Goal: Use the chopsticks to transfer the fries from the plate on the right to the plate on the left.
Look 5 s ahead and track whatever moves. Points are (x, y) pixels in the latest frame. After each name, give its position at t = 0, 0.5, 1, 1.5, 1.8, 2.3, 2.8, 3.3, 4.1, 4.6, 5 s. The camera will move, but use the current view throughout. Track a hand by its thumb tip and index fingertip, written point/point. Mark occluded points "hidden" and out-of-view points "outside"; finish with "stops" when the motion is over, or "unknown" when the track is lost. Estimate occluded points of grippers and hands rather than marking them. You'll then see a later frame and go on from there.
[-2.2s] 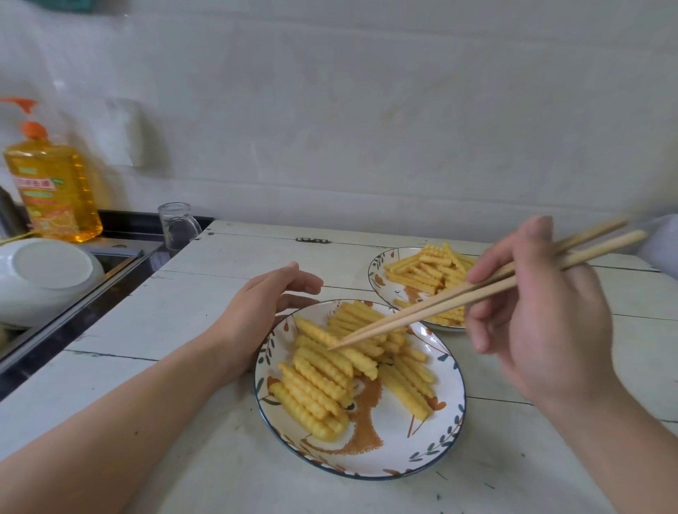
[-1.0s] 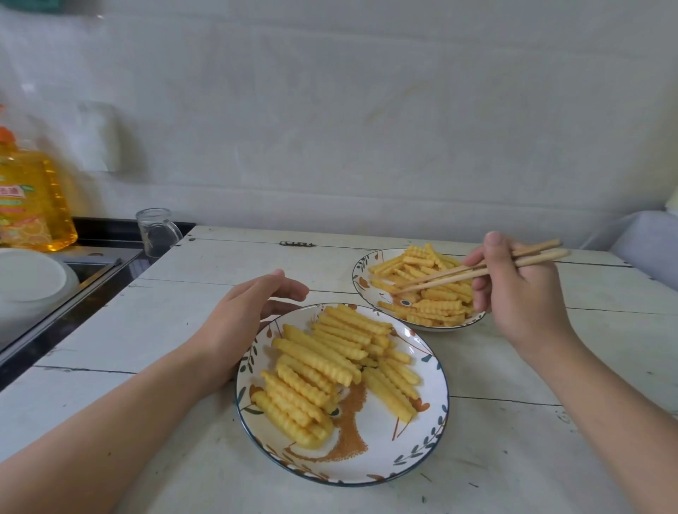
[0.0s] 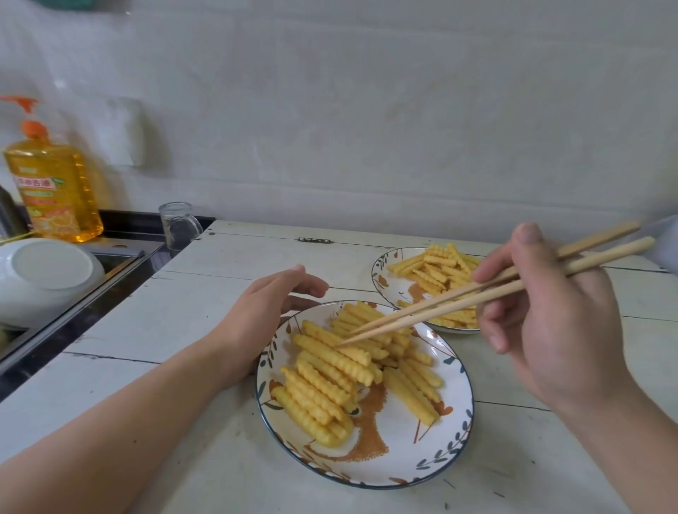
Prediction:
pair of wooden chopsticks: (495, 288) (521, 260) (470, 274) (542, 240) (566, 248) (498, 268) (519, 268) (558, 250) (509, 269) (515, 273) (489, 301)
crinkle-cut fry: hidden hidden hidden (410, 245) (419, 284) (399, 291) (367, 313) (356, 333) (356, 333) hidden hidden
crinkle-cut fry: hidden hidden hidden hidden hidden hidden hidden hidden (428, 282) (358, 328) (336, 346)
right hand: (530, 226)/(480, 284) (574, 203)/(517, 253) (470, 251)/(450, 269) (598, 206)/(533, 233) (626, 204)/(558, 240) (514, 229)/(482, 263) (579, 203)/(519, 260) (588, 203)/(542, 242) (525, 229)/(493, 264) (582, 201)/(532, 261) (533, 231)/(475, 295)

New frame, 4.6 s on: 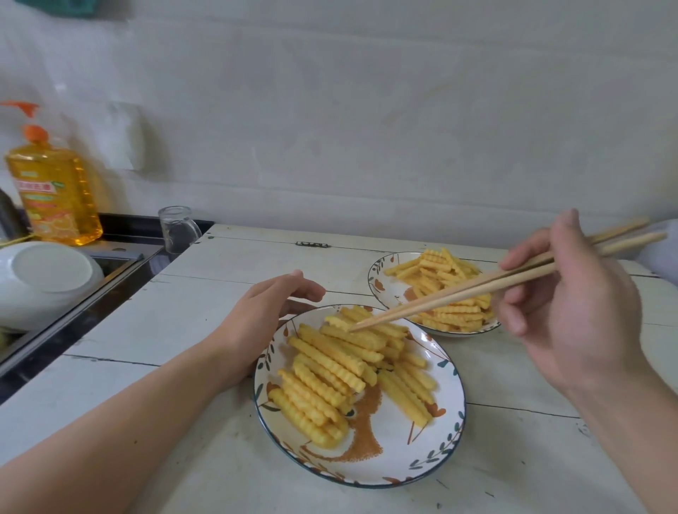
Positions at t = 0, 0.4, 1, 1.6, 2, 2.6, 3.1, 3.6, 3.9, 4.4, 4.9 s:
pair of wooden chopsticks: (503, 279) (477, 305) (527, 272) (534, 272) (510, 303) (489, 308) (576, 252) (566, 260) (558, 256) (503, 270) (585, 251)
crinkle-cut fry: (354, 332) (332, 349) stops
crinkle-cut fry: hidden hidden hidden (394, 330) (402, 405) (391, 395) stops
crinkle-cut fry: hidden hidden hidden hidden hidden hidden hidden hidden (401, 292) (360, 329) (360, 329)
right hand: (567, 209)/(519, 267) (519, 239)/(464, 300) (548, 229)/(515, 266) (583, 201)/(543, 260) (535, 221)/(510, 289) (508, 238)/(488, 296) (605, 200)/(558, 247) (579, 210)/(538, 257) (630, 195)/(562, 247) (561, 210)/(503, 261) (621, 193)/(565, 244)

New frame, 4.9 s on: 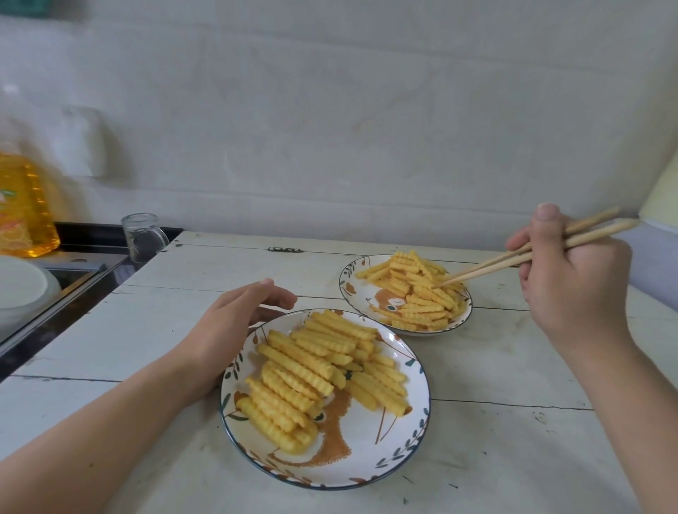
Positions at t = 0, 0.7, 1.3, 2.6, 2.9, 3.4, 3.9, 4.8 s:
pair of wooden chopsticks: (532, 251) (466, 275) (461, 271) (529, 254) (546, 250) (502, 261) (484, 263) (529, 253)
crinkle-cut fry: hidden hidden hidden hidden hidden (410, 288) (358, 292) (332, 326)
right hand: (559, 197)/(514, 245) (523, 208)/(467, 266) (509, 209)/(453, 262) (554, 209)/(513, 247) (584, 201)/(525, 247) (532, 217)/(490, 256) (540, 208)/(481, 255) (560, 201)/(510, 248)

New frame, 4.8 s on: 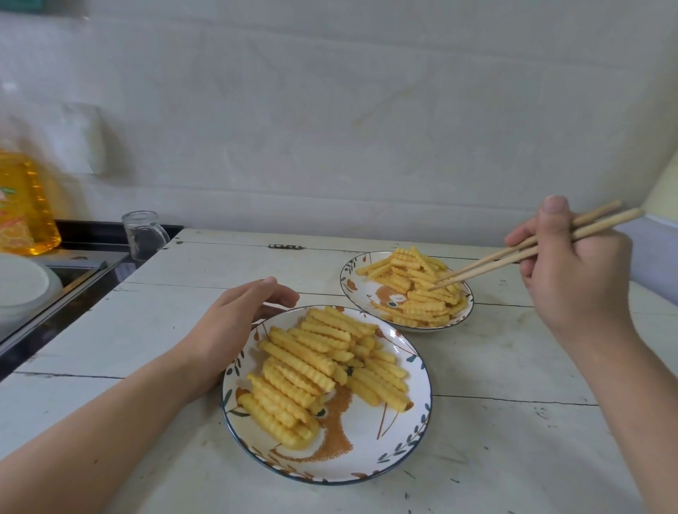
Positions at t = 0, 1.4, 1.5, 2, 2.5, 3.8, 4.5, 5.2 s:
pair of wooden chopsticks: (532, 248) (472, 270) (465, 272) (514, 257) (522, 255) (508, 252) (507, 253) (435, 275)
crinkle-cut fry: hidden hidden hidden hidden hidden hidden (425, 252) (325, 334)
right hand: (563, 195)/(512, 243) (518, 215)/(463, 266) (510, 219)/(457, 268) (551, 198)/(501, 247) (540, 198)/(502, 251) (533, 214)/(495, 240) (538, 219)/(496, 245) (487, 211)/(435, 265)

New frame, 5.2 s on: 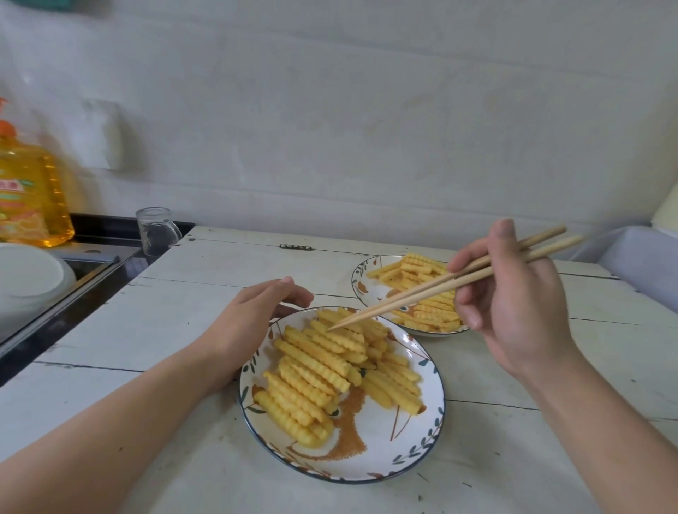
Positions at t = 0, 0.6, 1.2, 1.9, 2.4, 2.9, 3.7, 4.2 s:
pair of wooden chopsticks: (453, 281) (547, 265) (552, 260) (460, 275) (539, 263) (524, 271) (464, 283) (492, 271)
crinkle-cut fry: hidden hidden (407, 289) (336, 335) (336, 335) (336, 335) hidden hidden
right hand: (508, 220)/(455, 271) (579, 211)/(531, 255) (632, 209)/(572, 249) (516, 216)/(466, 266) (572, 212)/(526, 257) (546, 221)/(510, 262) (537, 218)/(490, 270) (534, 213)/(488, 265)

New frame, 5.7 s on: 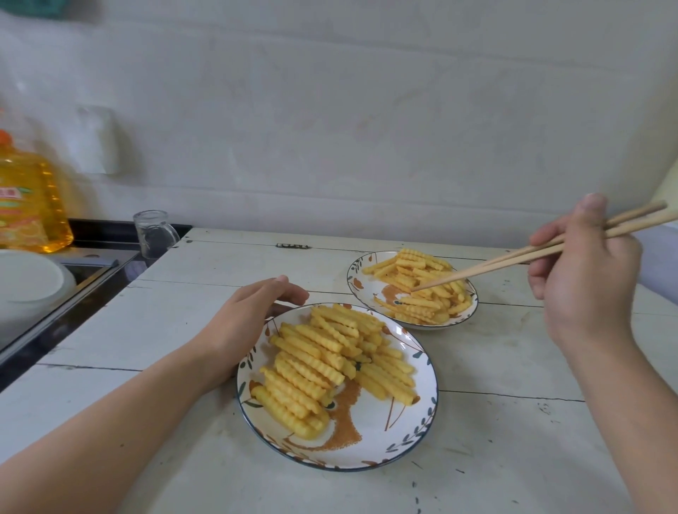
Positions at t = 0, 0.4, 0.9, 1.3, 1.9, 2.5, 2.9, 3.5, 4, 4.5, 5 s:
pair of wooden chopsticks: (542, 250) (517, 260) (505, 291) (490, 289) (461, 301) (467, 258) (492, 251) (477, 298) (463, 315) (454, 304) (516, 227)
crinkle-cut fry: hidden (418, 301) (393, 392) (369, 406) (370, 400) stops
crinkle-cut fry: hidden hidden hidden hidden hidden (414, 264) (411, 257) (352, 421) (373, 428) (359, 408) (359, 403)
right hand: (600, 196)/(541, 245) (542, 206)/(503, 253) (554, 191)/(524, 257) (520, 202)/(502, 264) (492, 222)/(478, 275) (471, 228)/(460, 255) (509, 214)/(482, 245) (504, 200)/(492, 264) (475, 231)/(464, 294) (467, 233)/(467, 288) (540, 190)/(516, 218)

